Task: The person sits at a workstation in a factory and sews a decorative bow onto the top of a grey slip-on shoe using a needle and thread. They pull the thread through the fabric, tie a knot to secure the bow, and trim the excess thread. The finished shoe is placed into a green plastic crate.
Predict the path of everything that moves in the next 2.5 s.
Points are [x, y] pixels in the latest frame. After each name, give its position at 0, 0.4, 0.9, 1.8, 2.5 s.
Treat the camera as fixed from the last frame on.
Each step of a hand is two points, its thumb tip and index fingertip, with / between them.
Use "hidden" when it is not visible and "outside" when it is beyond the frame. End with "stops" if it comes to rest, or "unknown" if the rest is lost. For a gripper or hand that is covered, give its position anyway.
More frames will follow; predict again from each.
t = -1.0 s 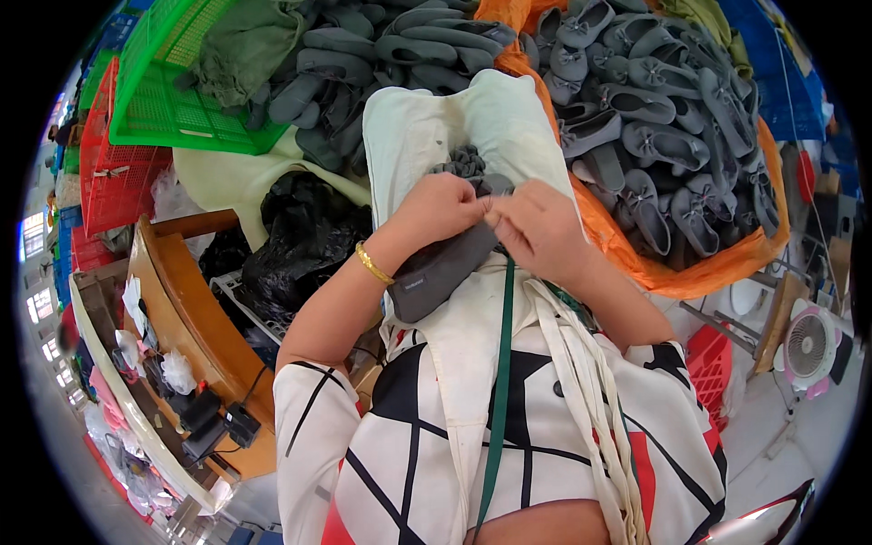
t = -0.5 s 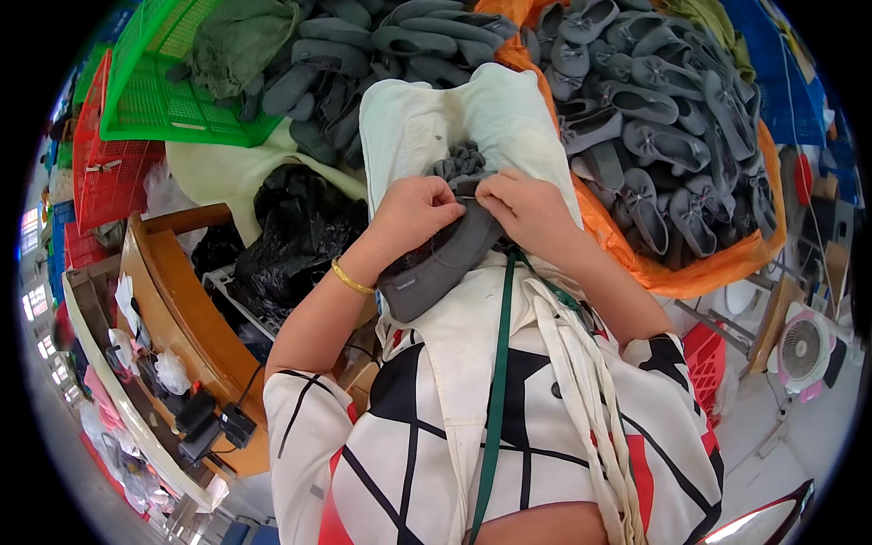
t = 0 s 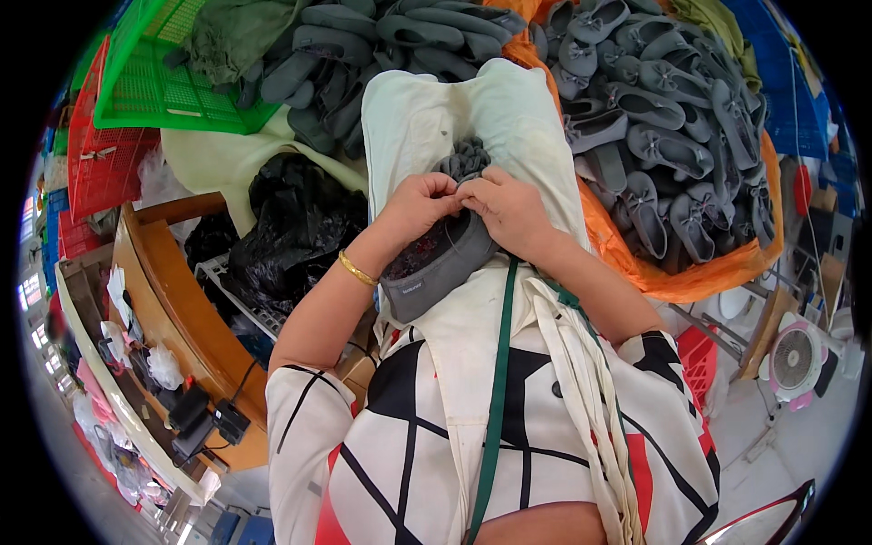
sewing needle with thread: [456, 199] [553, 204] [575, 200] [538, 270] [478, 190]
left hand: [463, 196]/[463, 201] [451, 185]/[450, 194] [472, 201]/[473, 192] [476, 180]/[473, 191] [470, 192]/[470, 197]
right hand: [472, 200]/[474, 201] [563, 184]/[561, 188] [585, 180]/[582, 184] [548, 300]/[549, 304] [488, 194]/[485, 186]

